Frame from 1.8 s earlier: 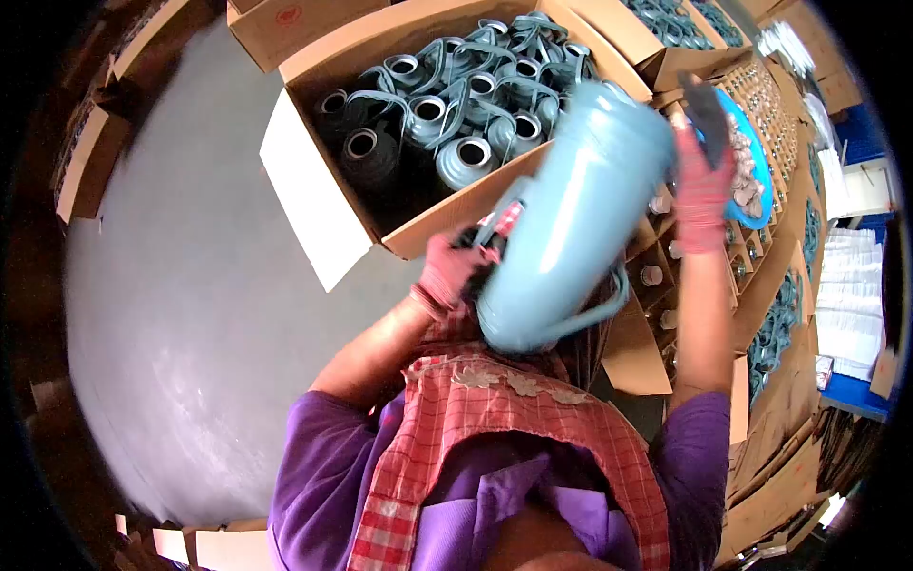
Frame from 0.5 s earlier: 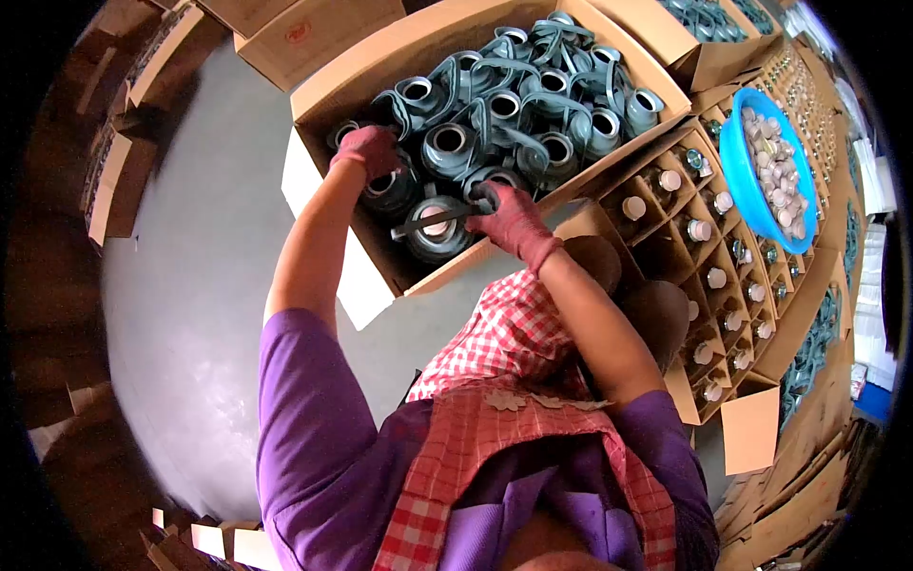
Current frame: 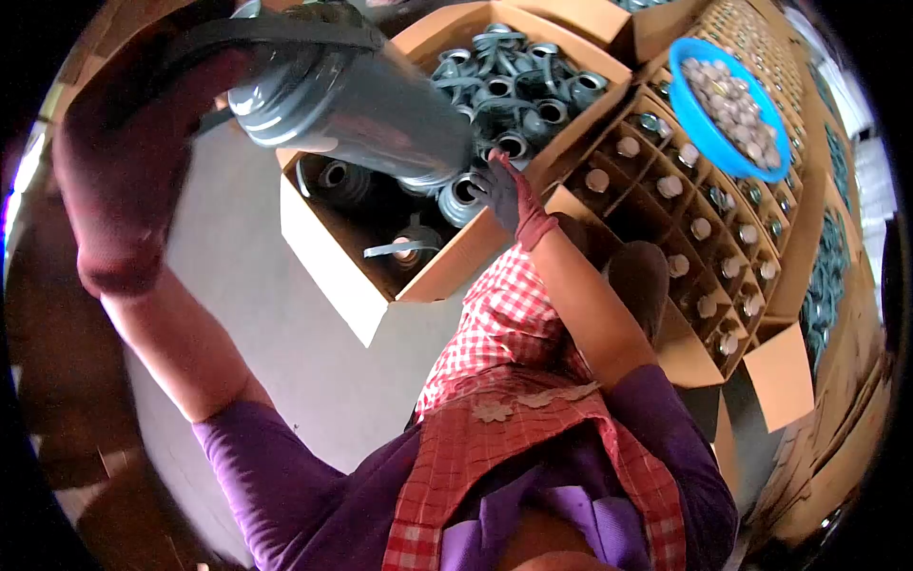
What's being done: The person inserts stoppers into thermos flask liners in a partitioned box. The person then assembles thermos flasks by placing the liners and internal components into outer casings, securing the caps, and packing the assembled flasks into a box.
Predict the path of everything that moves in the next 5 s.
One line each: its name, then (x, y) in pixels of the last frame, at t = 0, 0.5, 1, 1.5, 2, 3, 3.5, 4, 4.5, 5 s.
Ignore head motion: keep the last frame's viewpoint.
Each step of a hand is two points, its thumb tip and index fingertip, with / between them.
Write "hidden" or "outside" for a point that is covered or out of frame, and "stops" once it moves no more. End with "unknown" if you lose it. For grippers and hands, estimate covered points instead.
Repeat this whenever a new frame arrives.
blue-grey thermos casing: (349, 107) (670, 243) (631, 252) (637, 235) (628, 245) (628, 245) (628, 245) (642, 268) (636, 276) (639, 260)
round blue-grey base cap: hidden (743, 180) (670, 175) (672, 159) (595, 114) (540, 81) (618, 67) (697, 189) (687, 188) (686, 172)
silvery glass flask liner: hidden hidden hidden (700, 180) (667, 188) (709, 121) (662, 196) hidden hidden hidden
left hand: (219, 74)/(223, 25) (621, 353)/(609, 311) (596, 118)/(642, 115) (642, 164)/(643, 114) (570, 95)/(575, 92) (586, 62)/(603, 59) (566, 50)/(580, 36) (682, 212)/(685, 167) (684, 244)/(688, 175) (683, 211)/(687, 180)
right hand: (505, 152)/(489, 149) (731, 151)/(740, 145) (704, 200)/(692, 174) (720, 169)/(703, 150) (660, 188)/(660, 171) (784, 85)/(762, 61) (684, 191)/(676, 168) (742, 226)/(716, 181) (706, 206)/(712, 192) (745, 187)/(687, 151)

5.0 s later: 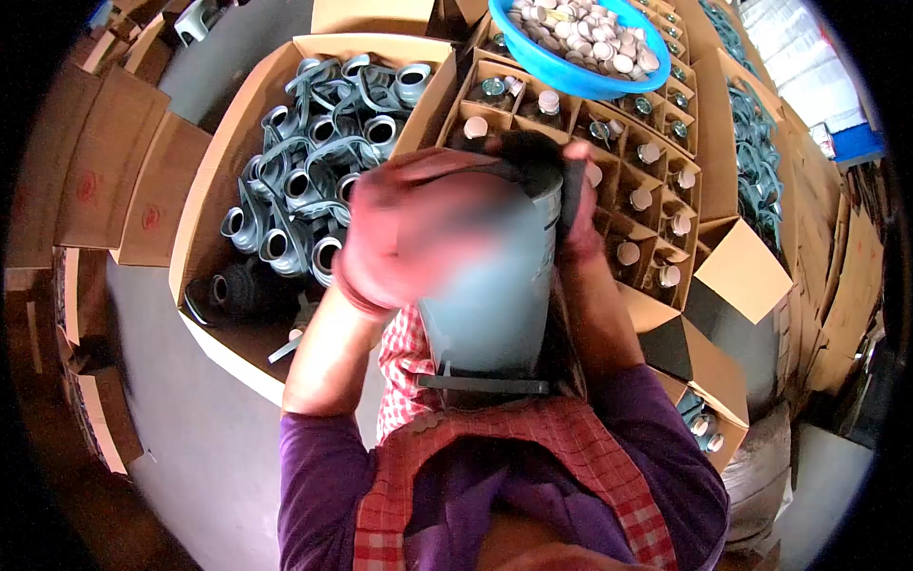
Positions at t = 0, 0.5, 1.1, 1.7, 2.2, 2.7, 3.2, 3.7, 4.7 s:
blue-grey thermos casing: (488, 293) (492, 293) (479, 282) (522, 343) (450, 271) (232, 283) (265, 307) stops
blue-grey thermos casing: (237, 291) (237, 291) (237, 291) (237, 291) (237, 291) (237, 291) (229, 286) (192, 296) (460, 296)
round blue-grey base cap: (492, 178) (487, 204) (464, 201) (516, 315) (392, 165) (218, 351) hidden hidden hidden
left hand: (490, 247)/(489, 196) (380, 160)/(435, 170) (380, 165)/(464, 147) (516, 253)/(546, 236) (381, 319)/(389, 306) (319, 266)/(306, 256) (201, 297)/(187, 307) (136, 317)/(140, 315) (327, 167)/(365, 141)
right hand: (594, 146)/(498, 137) (578, 146)/(516, 166) (515, 216)/(505, 188) (551, 334)/(504, 255) (491, 379)/(480, 306) (261, 250)/(240, 249) (302, 307)/(287, 303) (304, 258)/(296, 249) (427, 223)/(430, 192)

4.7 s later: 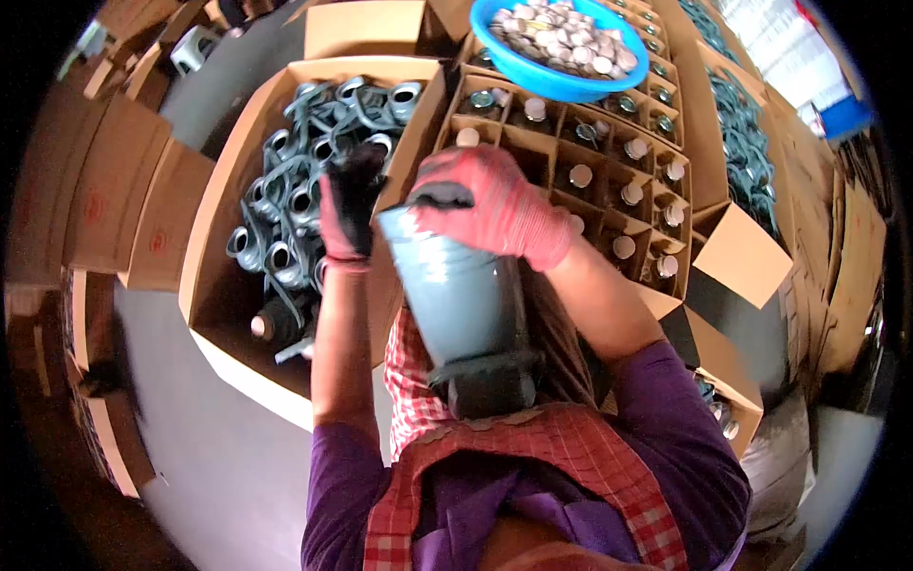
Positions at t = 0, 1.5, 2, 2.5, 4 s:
blue-grey thermos casing: (459, 293) (461, 251) (461, 251) (461, 251) (492, 273)
round blue-grey base cap: (439, 214) (445, 139) (428, 133) (417, 109) (481, 163)
blue basin of stoppers: (559, 44) (560, 32) (561, 21) stops
left hand: (329, 178)/(362, 153) (450, 153)/(434, 131) (422, 132)/(410, 120) (396, 121)/(430, 116) (455, 223)/(456, 158)
right hand: (422, 219)/(423, 192) (577, 59)/(576, 56) (516, 103)/(534, 98) (525, 111)/(529, 68) (572, 142)/(506, 130)

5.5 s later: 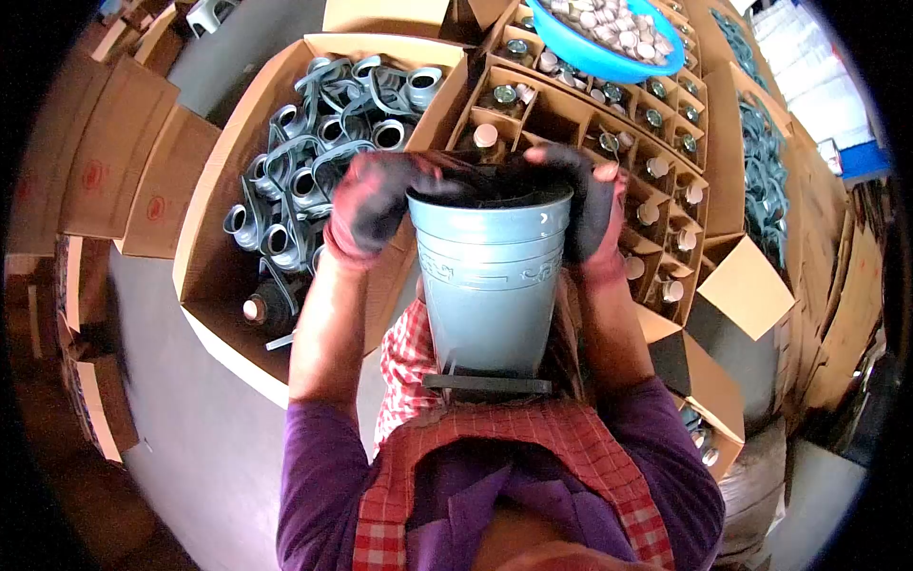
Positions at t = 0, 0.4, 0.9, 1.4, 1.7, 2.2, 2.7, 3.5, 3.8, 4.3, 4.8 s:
blue-grey thermos casing: (488, 288) (496, 290) (471, 286) (547, 275) (544, 285) (534, 311) (528, 293) (417, 271) (257, 238) (230, 259) (228, 285)
round blue-grey base cap: (489, 200) (493, 204) (472, 202) (562, 194) (556, 212) (555, 241) (535, 223) (304, 198) (151, 288) hidden hidden
left hand: (391, 179)/(431, 183) (408, 168)/(432, 165) (332, 159)/(424, 144) (517, 139)/(551, 148) (501, 182)/(513, 173) (545, 291)/(552, 215) (481, 230)/(494, 197) (374, 304)/(366, 272) (238, 263)/(240, 236) (221, 252)/(222, 227) (245, 199)/(222, 203)
right hand: (622, 166)/(540, 149) (570, 150)/(527, 172) (577, 130)/(521, 159) (558, 217)/(566, 185) (624, 222)/(608, 188) (600, 280)/(597, 217) (651, 212)/(579, 184) (521, 420)/(515, 366) (334, 277)/(327, 260) (181, 233)/(166, 212) (299, 227)/(291, 215)

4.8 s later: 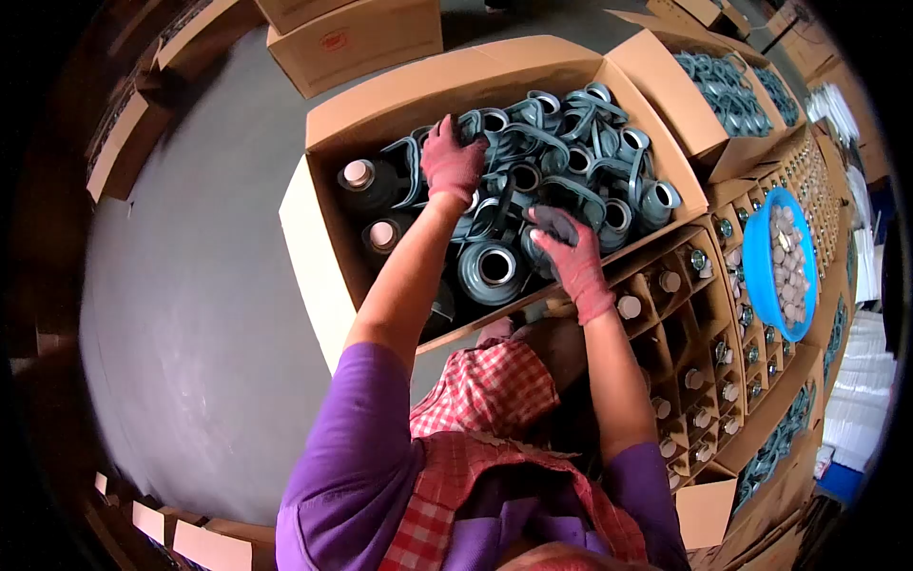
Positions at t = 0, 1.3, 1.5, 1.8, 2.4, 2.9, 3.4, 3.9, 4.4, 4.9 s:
blue-grey thermos casing: (439, 154) (632, 438) (630, 434) (651, 459) (655, 430) (655, 430) (655, 430) (655, 430) (657, 455) (625, 439)
round blue-grey base cap: hidden (698, 384) (679, 371) (681, 384) (635, 221) (673, 209) (611, 248) (710, 338) (724, 418) (701, 392)
silvery glass flask liner: hidden hidden hidden hidden (629, 301) (769, 329) (730, 361) (691, 393) hidden hidden
left hand: (485, 143)/(455, 120) (622, 354)/(631, 343) (681, 255)/(709, 266) (676, 257)/(685, 216) (610, 176)/(625, 171) (681, 234)/(702, 234) (668, 226)/(695, 220) (669, 373)/(684, 283) (677, 471)/(720, 417) (680, 444)/(717, 400)
right hand: (534, 233)/(532, 213) (704, 391)/(705, 371) (712, 404)/(713, 371) (742, 419)/(751, 354) (618, 303)/(631, 278) (745, 377)/(787, 336) (795, 377)/(784, 334) (763, 377)/(746, 345) (726, 476)/(735, 406) (720, 403)/(717, 378)

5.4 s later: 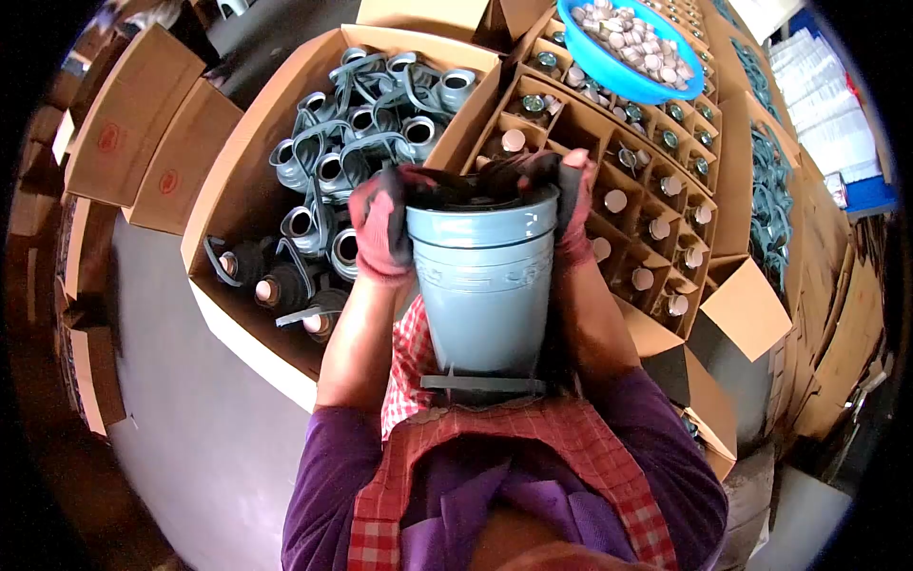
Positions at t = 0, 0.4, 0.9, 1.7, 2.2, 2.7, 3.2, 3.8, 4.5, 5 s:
blue-grey thermos casing: (482, 288) (504, 297) (520, 311) (540, 283) (314, 192) (267, 205) stops
blue-grey thermos casing: (290, 161) (290, 161) (290, 161) (290, 161) (290, 161) (290, 161) (290, 161) (296, 146) (461, 272) (480, 301)
round blue-grey base cap: (482, 200) (512, 209) (506, 259) (559, 195) (202, 200) hidden hidden hidden hidden hidden
round blue-grey base cap: hidden hidden hidden hidden hidden hidden hidden hidden (441, 184) (471, 216)
left hand: (421, 184)/(429, 167) (504, 253)/(494, 190) (486, 196)/(547, 210) (461, 368)/(439, 310) (319, 262)/(323, 254) (244, 241)/(244, 228) (330, 102)/(321, 108) (307, 116)/(311, 125) (456, 389)/(450, 366) (377, 172)/(396, 148)
right hand: (585, 148)/(520, 163) (600, 154)/(510, 145) (561, 284)/(525, 248) (552, 160)/(557, 148) (409, 280)/(397, 244) (270, 257)/(260, 234) (358, 241)/(350, 231) (371, 253)/(363, 240) (486, 122)/(455, 128) (485, 222)/(477, 194)

